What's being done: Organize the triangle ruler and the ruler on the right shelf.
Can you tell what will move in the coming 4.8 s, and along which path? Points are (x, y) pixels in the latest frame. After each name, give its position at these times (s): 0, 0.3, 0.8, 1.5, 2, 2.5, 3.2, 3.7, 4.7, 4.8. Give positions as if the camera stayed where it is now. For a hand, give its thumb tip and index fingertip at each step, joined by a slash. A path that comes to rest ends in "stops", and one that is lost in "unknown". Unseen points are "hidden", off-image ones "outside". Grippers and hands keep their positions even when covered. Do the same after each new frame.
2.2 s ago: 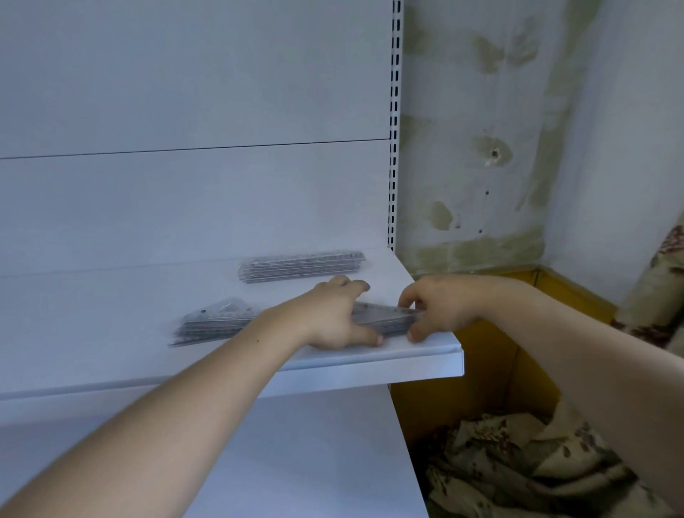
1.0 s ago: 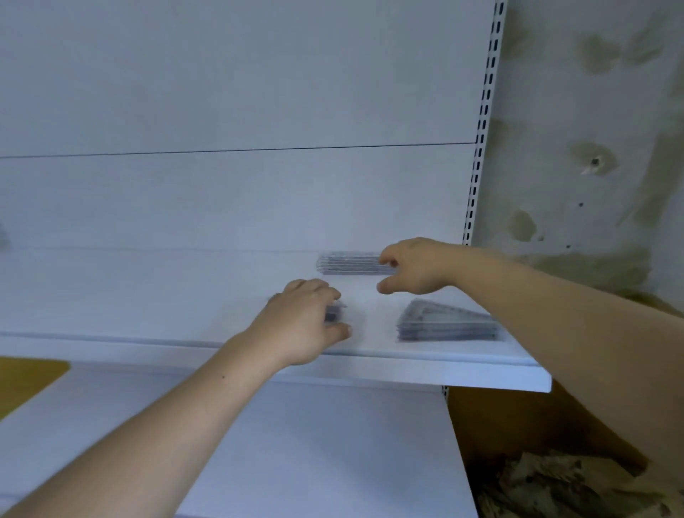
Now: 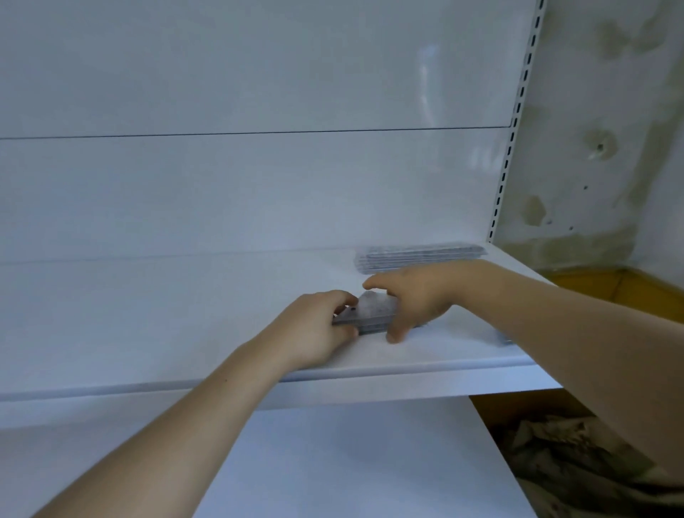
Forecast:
left hand: (355, 321)/(360, 300) (362, 317)/(362, 306) (349, 325)/(351, 295) (347, 314)/(352, 301) (356, 314)/(359, 300) (357, 318)/(359, 303) (355, 321)/(360, 300) (334, 325)/(355, 306) (342, 290)/(344, 274) (347, 282)/(350, 264)
right hand: (387, 338)/(362, 283) (389, 334)/(381, 287) (407, 330)/(423, 325) (399, 316)/(422, 320) (382, 319)/(377, 288) (379, 325)/(354, 289) (386, 335)/(354, 281) (412, 332)/(422, 319) (406, 279)/(399, 252) (402, 270)/(399, 242)

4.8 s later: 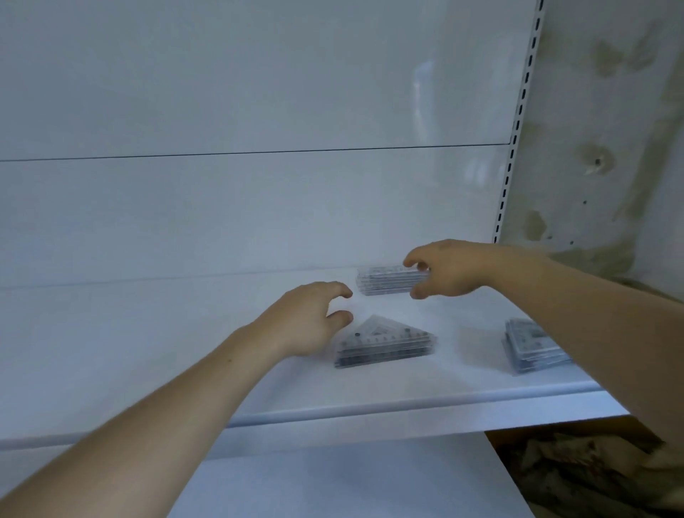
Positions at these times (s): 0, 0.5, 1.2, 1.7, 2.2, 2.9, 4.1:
stack of clear straight rulers: (400, 280) (428, 273) (431, 273) (427, 274) (423, 276) (421, 278) (417, 280)
left hand: (351, 308)/(353, 288) (390, 294)/(380, 252) (396, 294)/(389, 274) (388, 294)/(383, 279) (389, 294)/(379, 280) (389, 296)/(383, 275) (392, 290)/(383, 276)
right hand: (408, 293)/(403, 263) (443, 291)/(423, 252) (453, 295)/(439, 276) (448, 293)/(447, 280) (445, 296)/(439, 279) (451, 296)/(442, 285) (443, 293)/(444, 281)

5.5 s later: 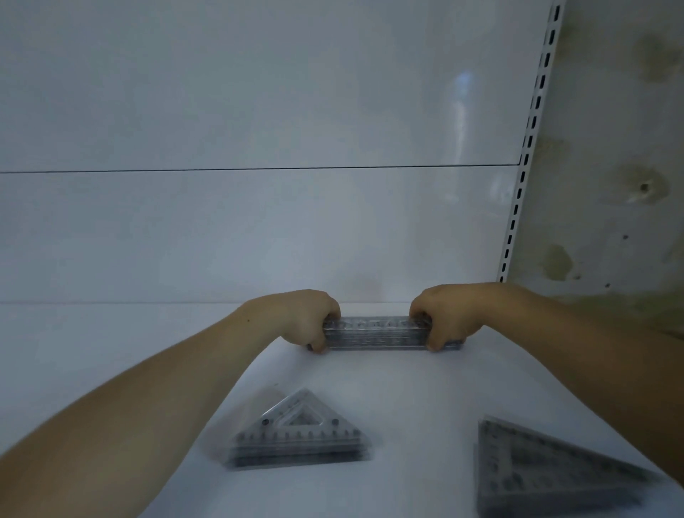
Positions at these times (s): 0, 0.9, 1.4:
left hand: (324, 348)/(333, 325) (323, 397)/(318, 336) outside
right hand: (432, 350)/(426, 334) (389, 325)/(402, 286) (344, 495)/(396, 362)

